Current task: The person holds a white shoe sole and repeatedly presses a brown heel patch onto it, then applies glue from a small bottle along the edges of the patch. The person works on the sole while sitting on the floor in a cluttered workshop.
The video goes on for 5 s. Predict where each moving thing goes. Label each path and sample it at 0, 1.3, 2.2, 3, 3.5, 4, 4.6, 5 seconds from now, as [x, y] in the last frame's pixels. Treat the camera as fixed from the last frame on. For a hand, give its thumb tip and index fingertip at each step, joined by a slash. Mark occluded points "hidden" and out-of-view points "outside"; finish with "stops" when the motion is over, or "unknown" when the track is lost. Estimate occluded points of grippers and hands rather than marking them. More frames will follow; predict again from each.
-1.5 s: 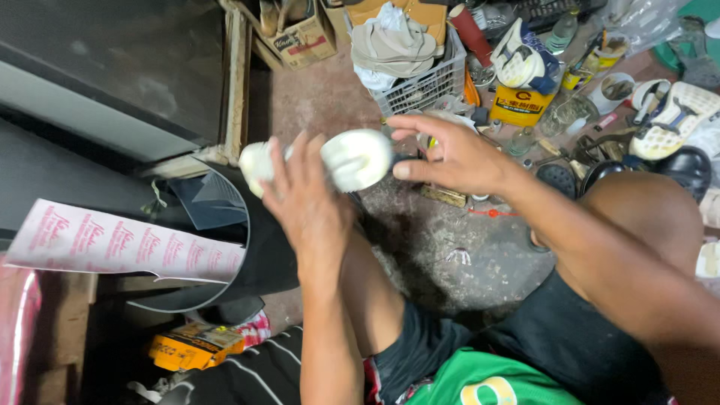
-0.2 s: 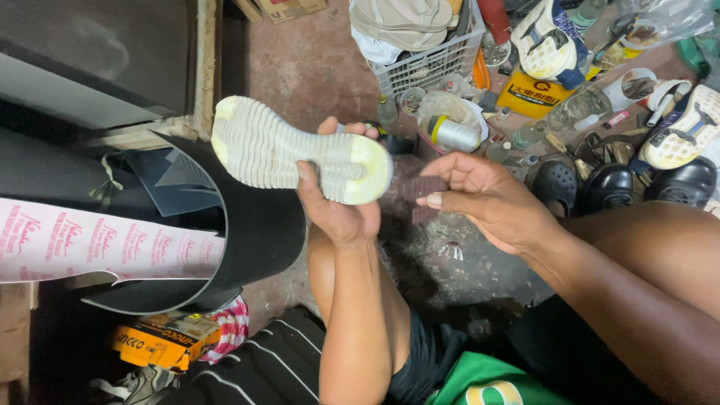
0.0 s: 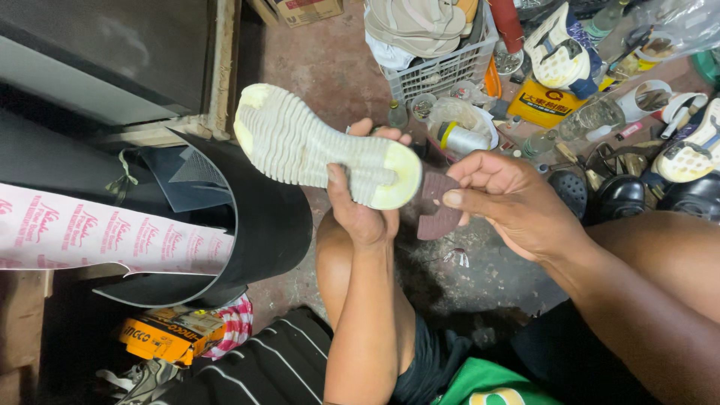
brown U-shaped heel patch: [439, 204] [431, 198] [431, 200] [429, 199] [426, 201] stops
left hand: [326, 167]/[366, 122] [343, 191]/[400, 131] [342, 195]/[400, 132] [340, 198]/[400, 136] [338, 203]/[397, 137] [339, 206]/[398, 139] [340, 203]/[399, 139] [340, 200]/[397, 139]
right hand: [452, 197]/[449, 186] [452, 192]/[450, 177] [451, 195]/[452, 178] [448, 197]/[451, 173] [441, 202]/[450, 171] [441, 202]/[450, 176] [439, 194]/[450, 172] [439, 193]/[448, 170]

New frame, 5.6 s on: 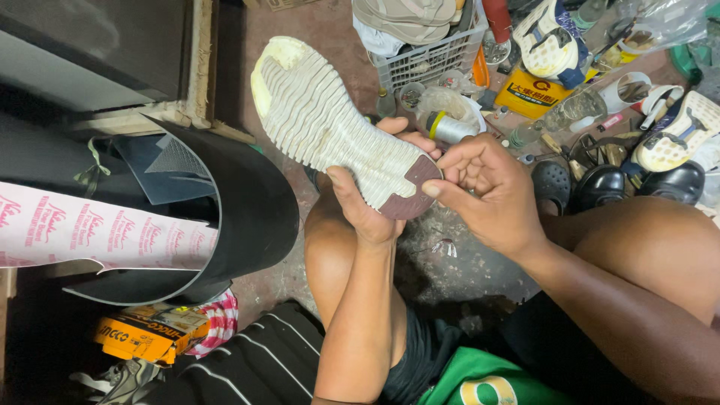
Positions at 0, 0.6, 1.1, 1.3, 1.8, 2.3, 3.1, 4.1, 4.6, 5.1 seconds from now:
white shoe with ribbed sole: [340, 129] [336, 121] [346, 125] [342, 125] [324, 121] [379, 94] [385, 90] [383, 89] [355, 115] [349, 116]
brown U-shaped heel patch: [415, 194] [425, 179] [406, 174] [406, 172] [411, 181] [452, 180] [435, 177] [432, 173] [416, 182] [414, 180]
left hand: [328, 178]/[401, 130] [342, 159]/[397, 116] [323, 144]/[388, 117] [322, 142]/[387, 116] [327, 165]/[387, 126] [438, 183]/[440, 126] [457, 192]/[451, 158] [404, 166]/[416, 141] [357, 187]/[400, 98] [345, 194]/[400, 112]
right hand: [429, 188]/[443, 165] [401, 203]/[422, 141] [414, 178]/[411, 150] [420, 171]/[408, 147] [398, 199]/[398, 149] [468, 146]/[428, 140] [446, 152]/[421, 139] [454, 148]/[421, 137] [430, 170]/[403, 166] [411, 200]/[393, 180]

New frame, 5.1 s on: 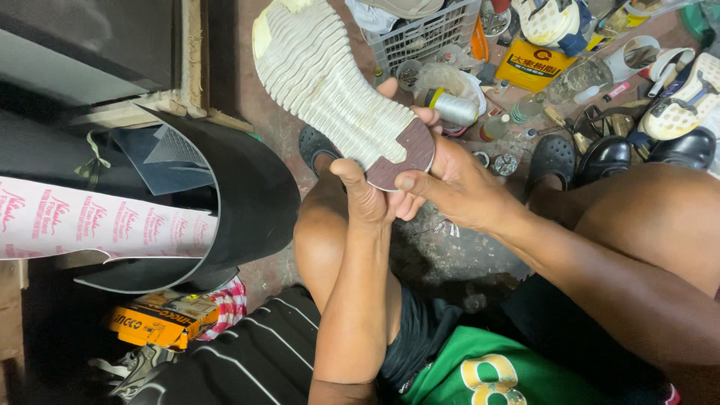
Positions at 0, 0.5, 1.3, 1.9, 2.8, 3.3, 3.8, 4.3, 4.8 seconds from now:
white shoe with ribbed sole: [338, 96] [336, 92] [350, 94] [346, 89] [359, 106] [384, 120] [402, 125] [422, 117] [309, 122]
brown U-shaped heel patch: [406, 160] [405, 181] [414, 178] [415, 178] [396, 154] [400, 153] [412, 154] [411, 186] [375, 189]
left hand: [334, 174]/[391, 91] [343, 198]/[399, 98] [346, 196]/[411, 102] [340, 205]/[409, 107] [316, 144]/[396, 96] [342, 124]/[415, 113] [360, 124]/[425, 114] [349, 132]/[439, 122] [326, 170]/[356, 109]
right hand: [404, 179]/[386, 160] [430, 153]/[389, 147] [427, 173]/[397, 164] [395, 204]/[392, 178] [434, 134]/[396, 172] [432, 164]/[422, 140] [449, 170]/[440, 149] [459, 182]/[454, 155] [504, 125]/[501, 109]

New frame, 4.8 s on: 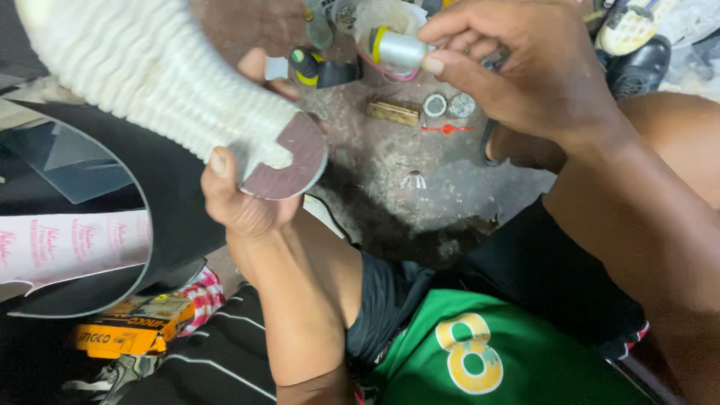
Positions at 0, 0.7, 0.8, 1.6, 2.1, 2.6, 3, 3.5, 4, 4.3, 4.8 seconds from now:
white shoe with ribbed sole: [180, 96] [158, 138] [157, 132] [180, 47] [185, 58] [186, 55] [181, 47] [193, 54] [208, 63] [240, 30] [218, 40]
brown U-shaped heel patch: [294, 164] [246, 157] [248, 156] [277, 119] [278, 129] [278, 127] [280, 125] [283, 124] [295, 139] [290, 104] [265, 141]
small red sandpaper piece: hidden hidden hidden [437, 32] [437, 32] [437, 32] [438, 31] [436, 29] [439, 28] outside [212, 56]
left hand: [214, 157]/[249, 66] [210, 163]/[185, 104] [210, 159]/[187, 101] [239, 89]/[228, 51] [219, 99]/[235, 51] [216, 88]/[243, 47] [213, 95]/[249, 49] [223, 96]/[255, 51] [236, 92]/[296, 70] [239, 68]/[276, 20] [175, 109]/[265, 28]
right hand: [434, 56]/[427, 36] [715, 14]/[685, 21] outside/[674, 41] [506, 106]/[501, 112] [454, 49]/[444, 45] [430, 61]/[438, 69] [437, 62]/[443, 64] [435, 62]/[440, 62] [440, 54]/[457, 52] [452, 28]/outside [346, 103]/[305, 69]

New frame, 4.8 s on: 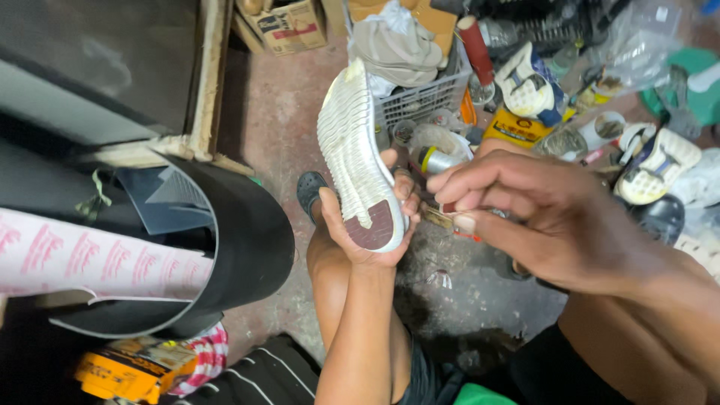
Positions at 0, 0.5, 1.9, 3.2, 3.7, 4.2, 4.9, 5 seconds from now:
white shoe with ribbed sole: [360, 158] [329, 153] [329, 163] [339, 165] [332, 166] stops
brown U-shaped heel patch: [372, 228] [363, 227] [372, 210] [374, 221] [367, 215] [369, 218] [370, 220] [361, 218]
small red sandpaper piece: [447, 207] [393, 207] [395, 200] [402, 200] [395, 220] [393, 194] [398, 214] [388, 234]
left hand: [316, 195]/[392, 155] [301, 200]/[368, 157] [318, 194]/[359, 148] [318, 198]/[368, 158] [313, 199]/[360, 151] [311, 202]/[364, 159] [311, 201]/[362, 154] [305, 204]/[357, 155]
right hand: [467, 224]/[444, 199] [409, 211]/[398, 199] [400, 199]/[403, 187] [402, 207]/[405, 195] [395, 217]/[399, 205] [396, 197]/[400, 185] [396, 215]/[396, 202] [393, 233]/[393, 220]

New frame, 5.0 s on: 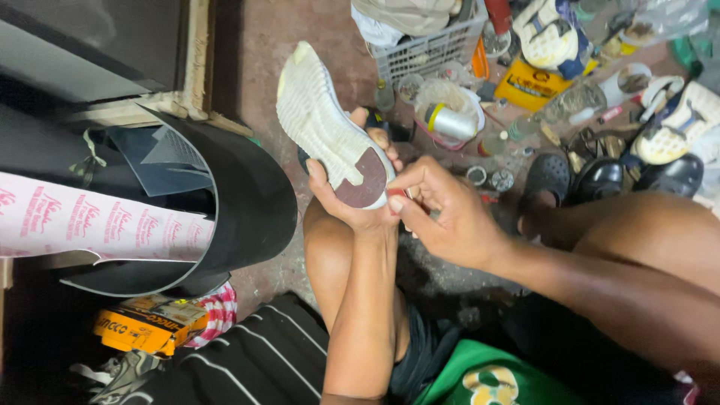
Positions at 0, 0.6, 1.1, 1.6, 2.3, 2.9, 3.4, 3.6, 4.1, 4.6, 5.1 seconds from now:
white shoe with ribbed sole: [331, 129] [336, 121] [331, 122] [332, 122] [334, 126] [329, 128] [328, 130] [324, 124] [321, 131] [316, 133] [317, 126]
brown U-shaped heel patch: [364, 183] [370, 188] [371, 187] [372, 186] [359, 197] [364, 198] [361, 195] [359, 194] [347, 207] [341, 206] [350, 196]
small red sandpaper piece: [396, 197] [405, 174] [407, 177] [405, 154] [427, 176] [399, 176] [393, 165] [394, 189] [425, 167] [422, 188] [437, 170]
left hand: [304, 165]/[362, 114] [305, 166]/[369, 113] [305, 164]/[368, 115] [307, 168]/[367, 119] [290, 172]/[371, 123] [293, 174]/[368, 125] [295, 174]/[363, 126] [293, 171]/[362, 118] [277, 182]/[356, 132] [271, 179]/[353, 129] [267, 174]/[359, 122]
right hand: [399, 199]/[399, 186] [401, 187]/[403, 171] [400, 181]/[405, 163] [402, 166]/[407, 152] [428, 186]/[431, 166] [399, 191]/[404, 172] [392, 185]/[398, 168] [392, 193]/[399, 173] [427, 176]/[429, 149] [415, 203]/[426, 174] [417, 171]/[419, 161]

